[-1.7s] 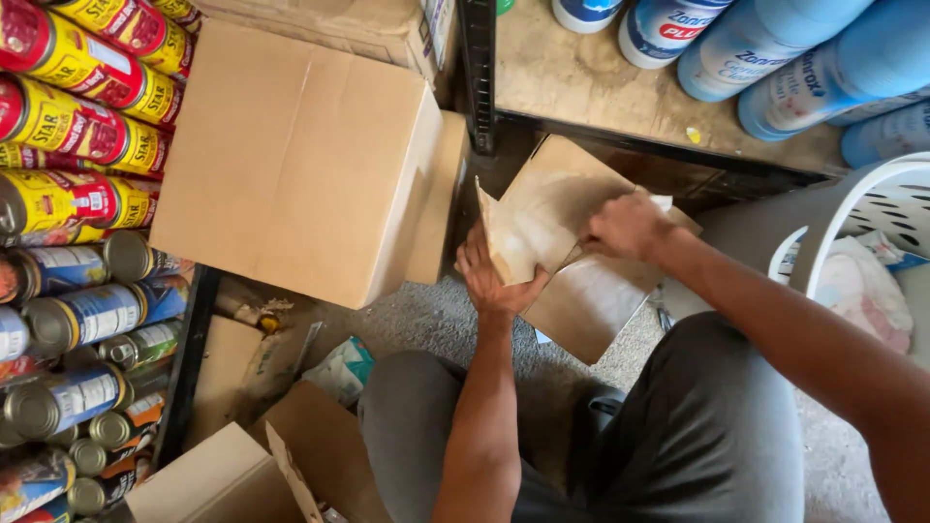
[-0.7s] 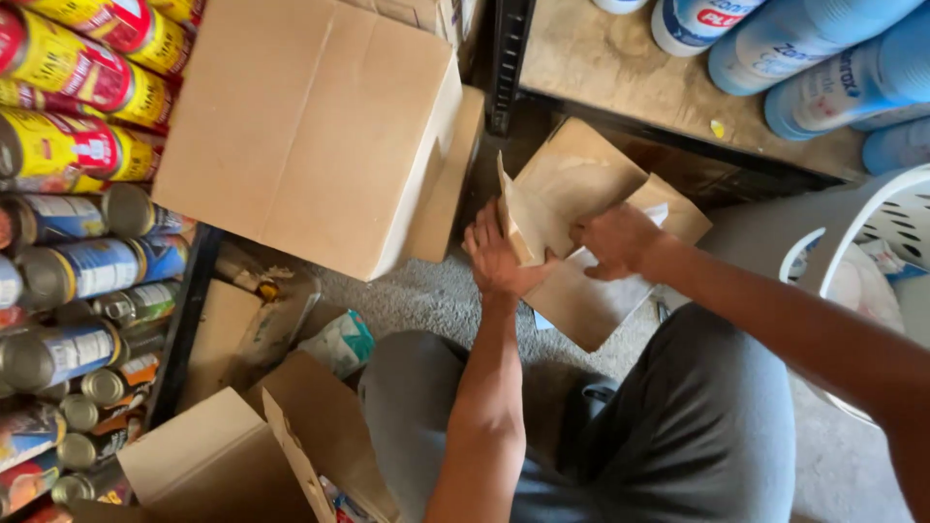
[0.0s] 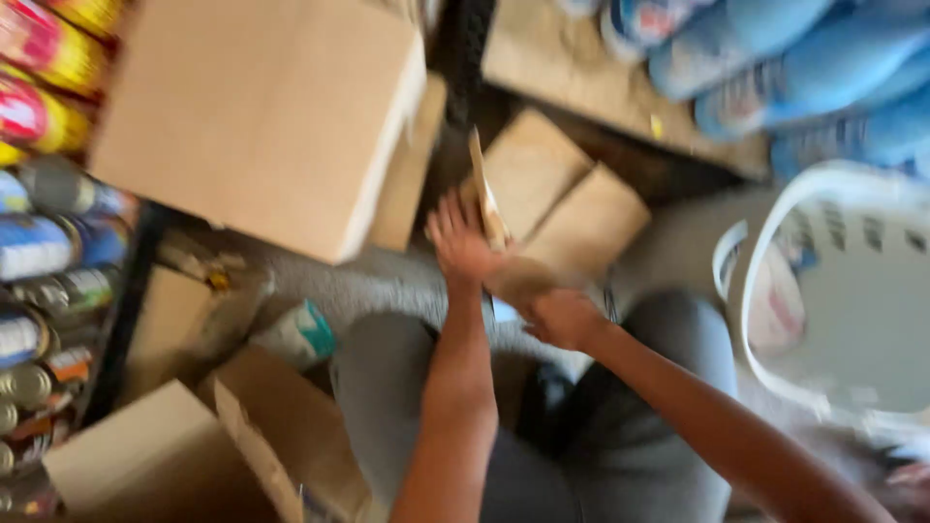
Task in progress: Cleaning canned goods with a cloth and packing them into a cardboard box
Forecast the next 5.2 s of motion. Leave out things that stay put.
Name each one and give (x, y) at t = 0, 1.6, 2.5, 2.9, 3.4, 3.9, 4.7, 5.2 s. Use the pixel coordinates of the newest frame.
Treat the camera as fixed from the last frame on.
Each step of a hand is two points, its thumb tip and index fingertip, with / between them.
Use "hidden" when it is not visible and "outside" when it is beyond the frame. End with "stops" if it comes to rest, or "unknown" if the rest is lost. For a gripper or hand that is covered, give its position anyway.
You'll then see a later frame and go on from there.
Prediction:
cardboard box of cans: (549, 211) (552, 205) (545, 199) (544, 197) (538, 203) (546, 199) (543, 198) (547, 190)
white cloth: hidden (642, 205) (511, 244) (493, 222) (607, 216) (625, 175) (638, 196) (601, 194)
left hand: (501, 233)/(465, 192) (515, 233)/(478, 194) (490, 230)/(460, 179) (483, 224)/(459, 177) (500, 231)/(453, 175) (500, 226)/(464, 183) (502, 222)/(454, 170) (502, 216)/(453, 177)
right hand: (533, 317)/(548, 313) (588, 229)/(578, 231) (520, 193)/(526, 203) (510, 189)/(526, 190) (547, 222)/(554, 231) (564, 210)/(557, 211) (567, 235)/(582, 238) (543, 227)/(524, 220)

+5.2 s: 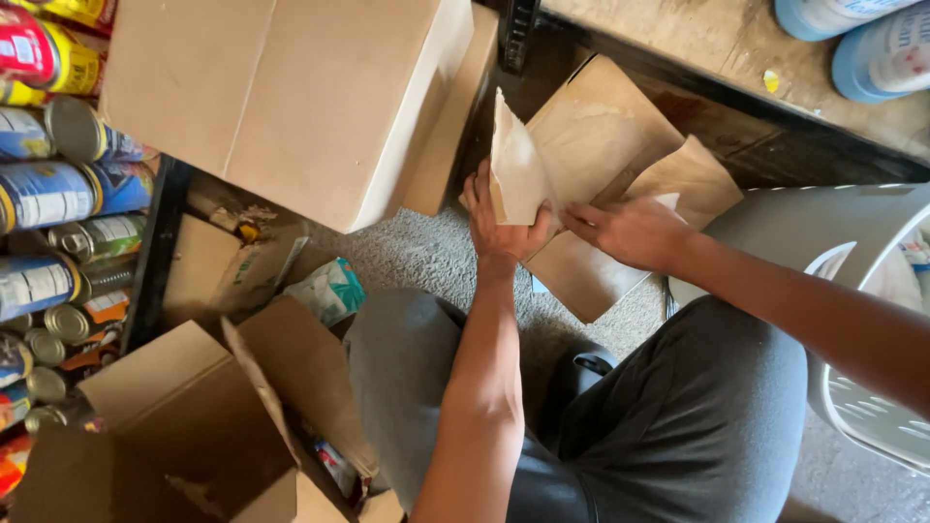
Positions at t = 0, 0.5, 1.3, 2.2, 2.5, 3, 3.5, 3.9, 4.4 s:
cardboard box of cans: (603, 189) (604, 188) (600, 182) (601, 199) (600, 212) (604, 221) (615, 227) (633, 228) (645, 226)
white cloth: (664, 203) (654, 200) (759, 233) (763, 261) (749, 269) (749, 271) (755, 266) (751, 264) (751, 257)
left hand: (547, 209)/(503, 159) (550, 207)/(506, 160) (538, 198)/(509, 154) (562, 200)/(524, 161) (631, 265)/(615, 261) (628, 259)/(619, 260) (581, 296)/(571, 303) (628, 307)/(627, 309) (635, 333)/(639, 309)
right hand: (593, 229)/(573, 218) (579, 227)/(579, 219) (673, 270)/(635, 259) (642, 253)/(655, 241) (656, 283)/(672, 279) (663, 281)/(672, 274) (671, 277)/(682, 267) (643, 269)/(687, 210) (666, 254)/(690, 210)

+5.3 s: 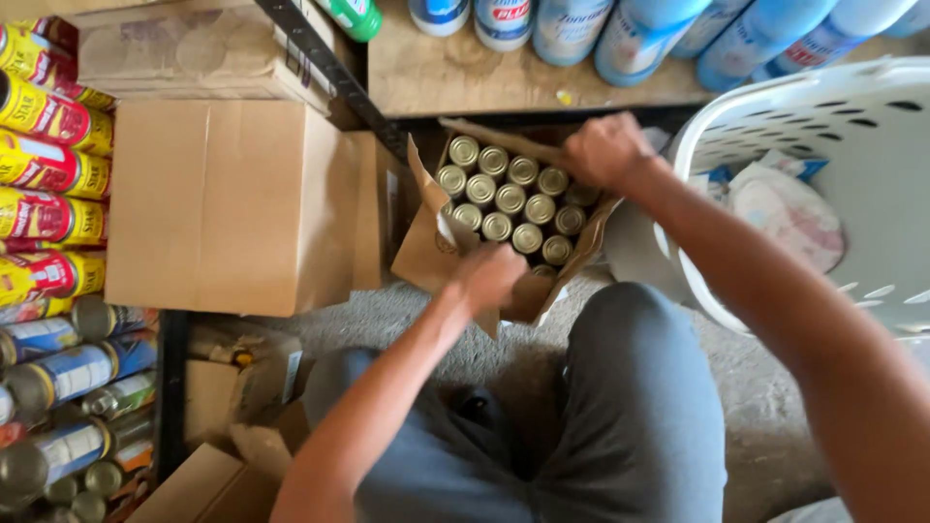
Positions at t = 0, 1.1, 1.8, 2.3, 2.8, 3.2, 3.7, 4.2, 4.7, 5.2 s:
cardboard box of cans: (509, 211) (489, 229) (473, 226) (484, 235) (499, 242) (484, 279) (345, 376) (167, 310) (118, 323) (206, 328)
white cloth: (655, 141) hidden (561, 203) (572, 179) (590, 207) (580, 229) (458, 280) (173, 225) (284, 352) outside
left hand: (506, 276)/(508, 277) (445, 372)/(437, 371) (446, 304)/(463, 318) (466, 316)/(482, 329) (472, 320)/(485, 339) (452, 384)/(461, 379) outside (107, 480)/(141, 486) (48, 377)/(66, 380) outside
right hand: (573, 155)/(589, 161) (543, 154)/(570, 152) (518, 186)/(551, 170) (513, 203)/(536, 200) (548, 192)/(561, 186) (532, 226)/(555, 216) (362, 262)/(430, 246) (59, 199)/(123, 176) (192, 269)/(275, 291) (521, 400)/(521, 449)

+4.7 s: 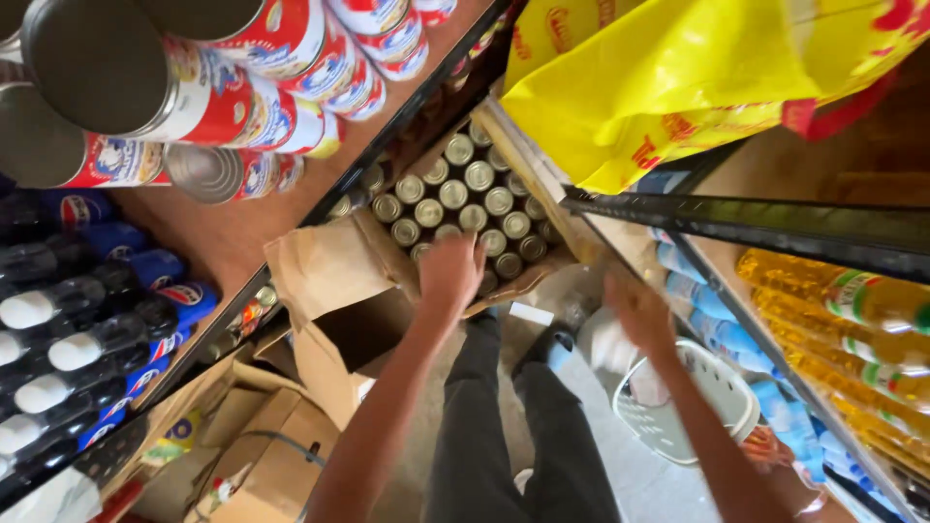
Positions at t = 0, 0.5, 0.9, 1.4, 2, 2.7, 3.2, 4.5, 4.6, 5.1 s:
cardboard box of cans: (462, 211) (467, 237) stops
white cloth: (610, 346) (637, 496) outside outside outside outside outside outside outside outside
white Century tuna can: hidden (464, 201) (540, 458) outside outside outside hidden outside outside outside
left hand: (476, 247)/(469, 247) (472, 231)/(474, 203) (496, 510)/(500, 426) outside outside unknown
right hand: (607, 288)/(610, 311) (665, 429)/(650, 443) (743, 462)/(716, 480) outside outside outside outside outside outside outside

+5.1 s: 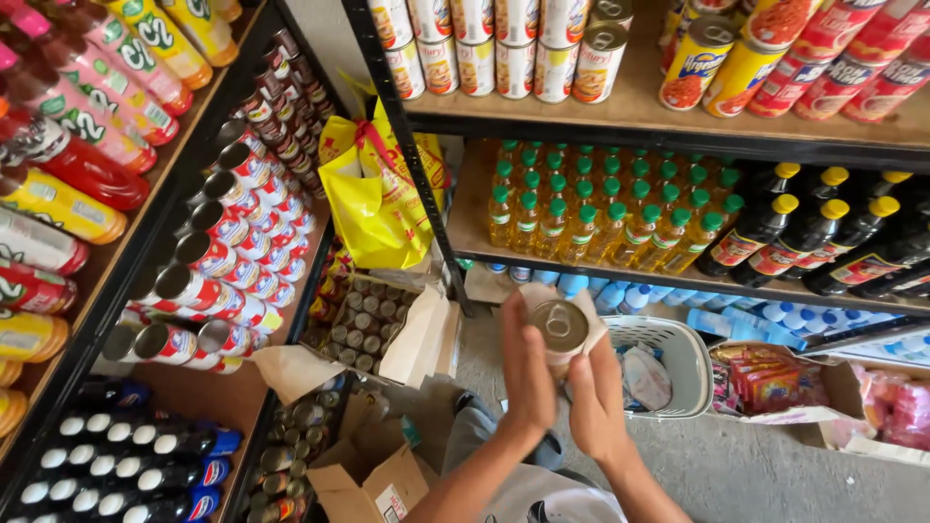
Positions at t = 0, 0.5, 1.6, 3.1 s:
white cloth: (584, 317) (653, 297) (644, 324) (581, 372)
white Century tuna can: (558, 331) (615, 314) (594, 346) (581, 315)
left hand: (534, 334)/(542, 290) (592, 324)/(576, 280) (608, 367)/(609, 314) (596, 320)/(585, 293)
right hand: (577, 357)/(569, 312) (603, 337)/(620, 299) (633, 358)/(633, 342) (585, 349)/(575, 329)

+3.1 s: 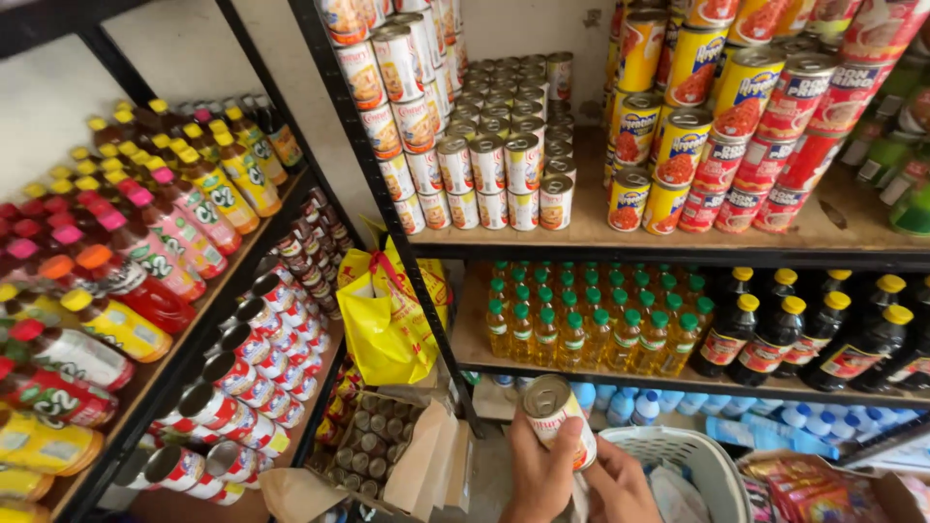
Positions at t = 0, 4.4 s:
white cloth: (580, 494) (562, 230)
left hand: (571, 425)/(562, 402) (518, 16)/(494, 19)
right hand: (581, 468)/(570, 448) (570, 228)/(573, 231)

